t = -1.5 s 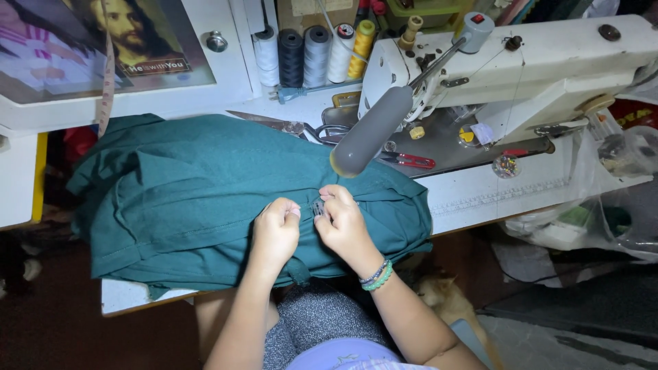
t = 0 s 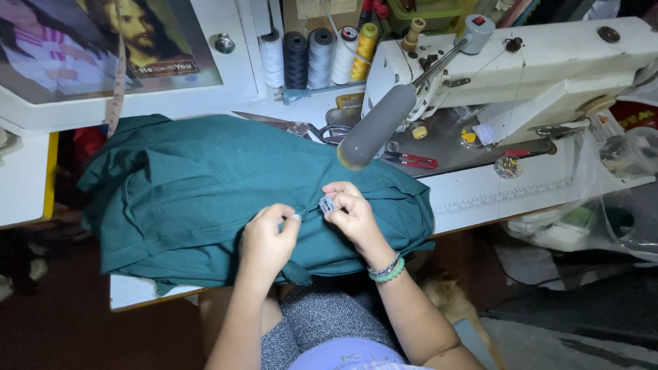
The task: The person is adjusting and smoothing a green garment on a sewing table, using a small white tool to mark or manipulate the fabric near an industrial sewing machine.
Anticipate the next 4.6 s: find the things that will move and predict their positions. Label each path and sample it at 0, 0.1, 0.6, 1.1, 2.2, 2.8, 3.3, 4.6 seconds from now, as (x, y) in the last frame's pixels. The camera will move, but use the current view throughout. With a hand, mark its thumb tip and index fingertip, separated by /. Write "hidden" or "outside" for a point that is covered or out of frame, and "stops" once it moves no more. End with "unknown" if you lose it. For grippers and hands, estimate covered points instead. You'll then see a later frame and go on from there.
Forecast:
small metal razor blade: (327, 206) (329, 203) (309, 206) (309, 213) (307, 207) (307, 211) (300, 212) (382, 223)
left hand: (294, 218)/(293, 216) (300, 213)/(301, 208) (291, 213)/(295, 211) (289, 214)/(294, 212) (282, 217)/(288, 216) (279, 218)/(283, 219) (279, 218)/(282, 221) (145, 231)/(136, 233)
right hand: (326, 214)/(335, 219) (327, 212)/(337, 217) (307, 214)/(321, 221) (308, 220)/(321, 226) (304, 218)/(319, 223) (308, 222)/(321, 222) (300, 221)/(313, 224) (377, 232)/(379, 235)

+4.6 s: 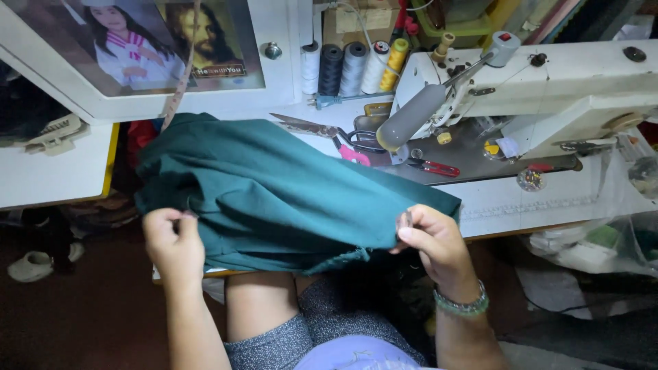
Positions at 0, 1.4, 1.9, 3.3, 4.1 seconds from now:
green garment: (280, 200) (260, 181) (278, 182) (266, 185) (268, 181)
small metal razor blade: (405, 220) (435, 237) (418, 215) (421, 216) (379, 219)
left hand: (187, 215)/(180, 216) outside (274, 206)/(255, 177) (364, 232)/(353, 242) (358, 220)/(360, 223)
right hand: (399, 228)/(402, 231) (439, 232)/(438, 235) (414, 218)/(416, 222) (419, 224)/(419, 227) (379, 223)/(387, 230)

